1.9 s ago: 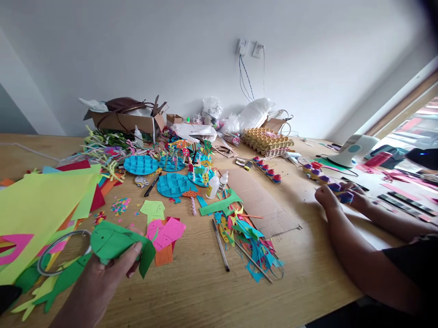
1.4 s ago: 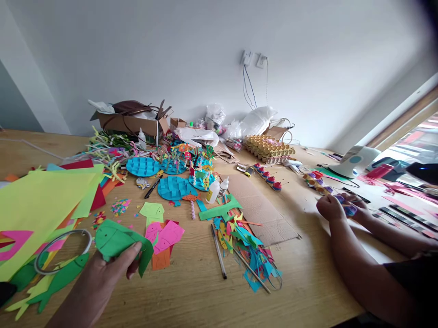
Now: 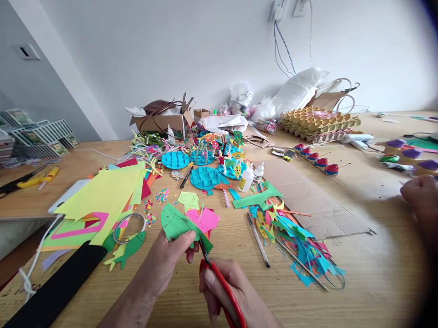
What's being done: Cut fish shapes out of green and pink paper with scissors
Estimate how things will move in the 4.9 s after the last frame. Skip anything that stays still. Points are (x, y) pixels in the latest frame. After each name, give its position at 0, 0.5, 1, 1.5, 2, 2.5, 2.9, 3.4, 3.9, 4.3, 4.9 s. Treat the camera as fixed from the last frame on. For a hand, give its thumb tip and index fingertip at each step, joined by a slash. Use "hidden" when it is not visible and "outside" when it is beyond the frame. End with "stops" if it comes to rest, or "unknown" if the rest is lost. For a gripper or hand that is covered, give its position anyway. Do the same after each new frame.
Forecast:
green paper fish: (183, 225) (190, 226) (193, 228) (194, 230) (195, 231) (195, 230) (195, 227) (198, 229) stops
red-handled scissors: (215, 276) (222, 275) (224, 276) (226, 280) (227, 282) (228, 283) (227, 280) (227, 283) stops
left hand: (198, 231)/(196, 239) (204, 234)/(203, 245) (208, 236)/(206, 245) (209, 240)/(208, 248) (210, 242)/(209, 248) (208, 243)/(207, 251) (208, 243)/(206, 253) (210, 246)/(208, 254) (211, 245)/(209, 254) (210, 247)/(208, 255) (209, 249)/(207, 256)
right hand: (204, 266)/(205, 295) (212, 266)/(208, 293) (215, 268)/(212, 292) (216, 270)/(217, 298) (214, 273)/(218, 300) (214, 276)/(221, 302) (215, 273)/(219, 298) (214, 276)/(220, 301) (215, 273)/(221, 300) (215, 274)/(220, 299) (213, 280)/(224, 303)

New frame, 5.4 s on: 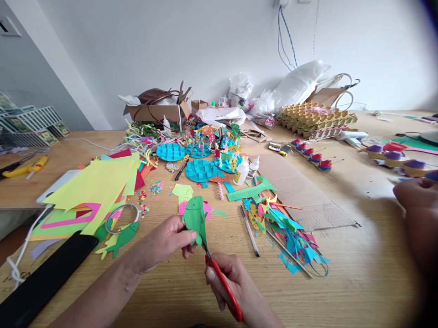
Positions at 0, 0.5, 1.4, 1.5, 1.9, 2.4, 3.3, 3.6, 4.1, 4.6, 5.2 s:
green paper fish: (195, 219) (196, 219) (197, 222) (197, 222) (200, 222) (201, 222) (200, 224) (201, 223) (203, 226) stops
left hand: (199, 237)/(198, 245) (199, 236)/(198, 243) (205, 228)/(201, 242) stops
right hand: (203, 265)/(213, 288) (200, 271)/(217, 287) (208, 262)/(206, 288) (208, 262)/(204, 286) (207, 256)/(203, 280) (211, 255)/(205, 278) (209, 258)/(206, 281) (209, 257)/(209, 280) (207, 261)/(210, 282) (205, 262)/(211, 283) (204, 263)/(212, 284)

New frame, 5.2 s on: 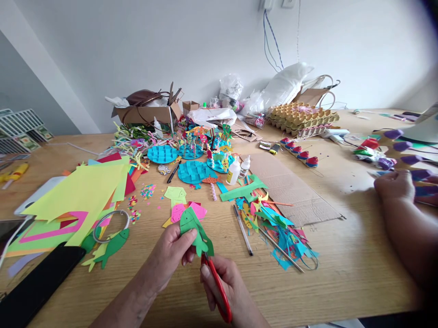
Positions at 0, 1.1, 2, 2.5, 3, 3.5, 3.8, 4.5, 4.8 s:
green paper fish: (194, 231) (192, 237) (200, 250) (202, 250) (206, 251) (206, 253) stops
red-handled scissors: (214, 273) (214, 278) (211, 282) (214, 282) (216, 283) (218, 284) stops
left hand: (199, 232)/(195, 247) (193, 221)/(193, 225) (197, 243)/(193, 248) (202, 239)/(193, 247) (206, 239)/(197, 251) stops
right hand: (197, 267)/(206, 287) (196, 272)/(212, 287) (201, 263)/(196, 290) (205, 265)/(200, 294) (208, 267)/(202, 298) (207, 266)/(204, 297) (208, 264)/(205, 295) (208, 267)/(208, 301) (208, 269)/(208, 301)

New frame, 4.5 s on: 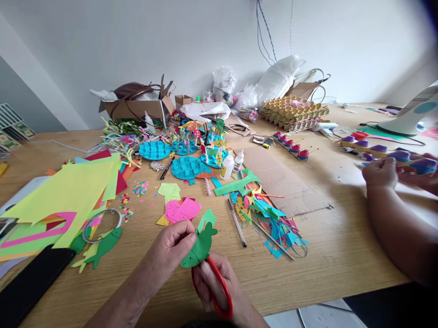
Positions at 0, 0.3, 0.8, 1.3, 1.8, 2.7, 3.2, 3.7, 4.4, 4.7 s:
green paper fish: (199, 248) (198, 249) (195, 254) (191, 259) (189, 261) (185, 262) (192, 238) (187, 240) stops
red-handled scissors: (214, 276) (214, 277) (213, 278) (215, 282) (215, 283) (215, 285) (211, 271) (205, 271) (208, 270) (210, 273)
left hand: (199, 234)/(190, 247) (199, 235)/(189, 248) (196, 238)/(186, 250) (193, 246)/(182, 253) (193, 248)/(183, 254) (186, 251)/(179, 255) (186, 230)/(186, 238) (189, 232)/(188, 245) stops
right hand: (202, 261)/(203, 294) (202, 263)/(203, 293) (203, 268)/(205, 294) (203, 274)/(211, 294) (203, 275)/(212, 298) (196, 280)/(213, 295) (201, 258)/(202, 278) (196, 264)/(188, 271) (199, 265)/(200, 281) (200, 267)/(207, 291)

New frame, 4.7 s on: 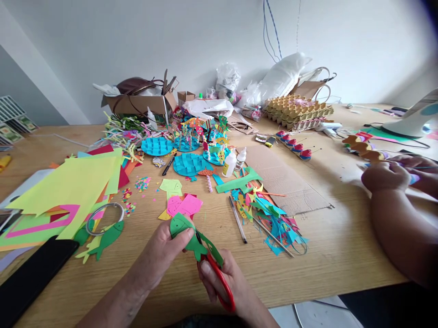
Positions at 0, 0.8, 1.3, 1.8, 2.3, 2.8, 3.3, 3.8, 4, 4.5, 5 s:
left hand: (193, 229)/(188, 240) (193, 234)/(184, 242) (193, 231)/(190, 241) (194, 233)/(190, 242) (194, 235)/(192, 242) (193, 236)/(192, 241) (197, 232)/(190, 240) (198, 237)/(198, 244) (198, 236)/(197, 245) (198, 233)/(198, 242) (198, 233)/(199, 242)
right hand: (203, 260)/(208, 284) (199, 269)/(211, 285) (199, 261)/(208, 281) (202, 265)/(208, 282) (200, 265)/(206, 275) (200, 265)/(205, 277) (196, 270)/(208, 277) (200, 265)/(210, 286) stops

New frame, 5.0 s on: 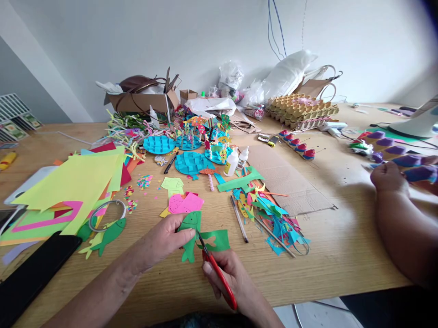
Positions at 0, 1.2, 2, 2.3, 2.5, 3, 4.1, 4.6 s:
green paper fish: (190, 234) (196, 236) (199, 237) (198, 237) (197, 237) (197, 240) (198, 243) (197, 249)
right hand: (201, 263)/(216, 284) (206, 258)/(207, 281) (201, 260)/(206, 281) (202, 257)/(204, 280) (200, 258)/(202, 279) (197, 259)/(203, 279) (199, 254)/(193, 276) (197, 259)/(208, 278)

